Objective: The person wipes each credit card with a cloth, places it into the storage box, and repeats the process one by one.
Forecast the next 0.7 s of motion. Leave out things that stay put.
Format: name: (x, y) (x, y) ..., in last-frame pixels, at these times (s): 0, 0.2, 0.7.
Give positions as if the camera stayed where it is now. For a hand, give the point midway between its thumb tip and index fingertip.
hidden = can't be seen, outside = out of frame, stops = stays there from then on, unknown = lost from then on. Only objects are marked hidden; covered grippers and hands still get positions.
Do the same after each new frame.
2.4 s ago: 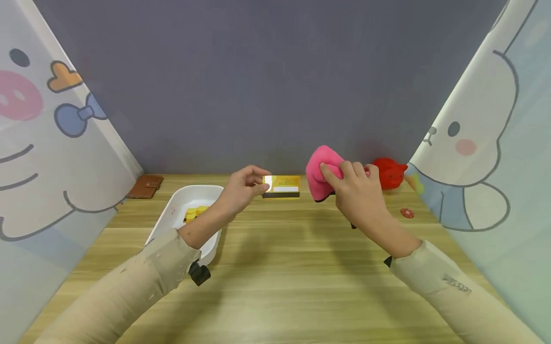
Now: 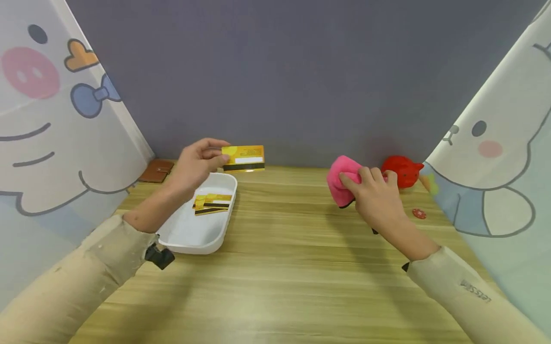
yellow credit card: (244, 158) (216, 154) (199, 174)
pink cloth: (345, 181) (352, 182) (358, 184)
left hand: (226, 150) (199, 143) (185, 164)
right hand: (359, 186) (366, 187) (373, 189)

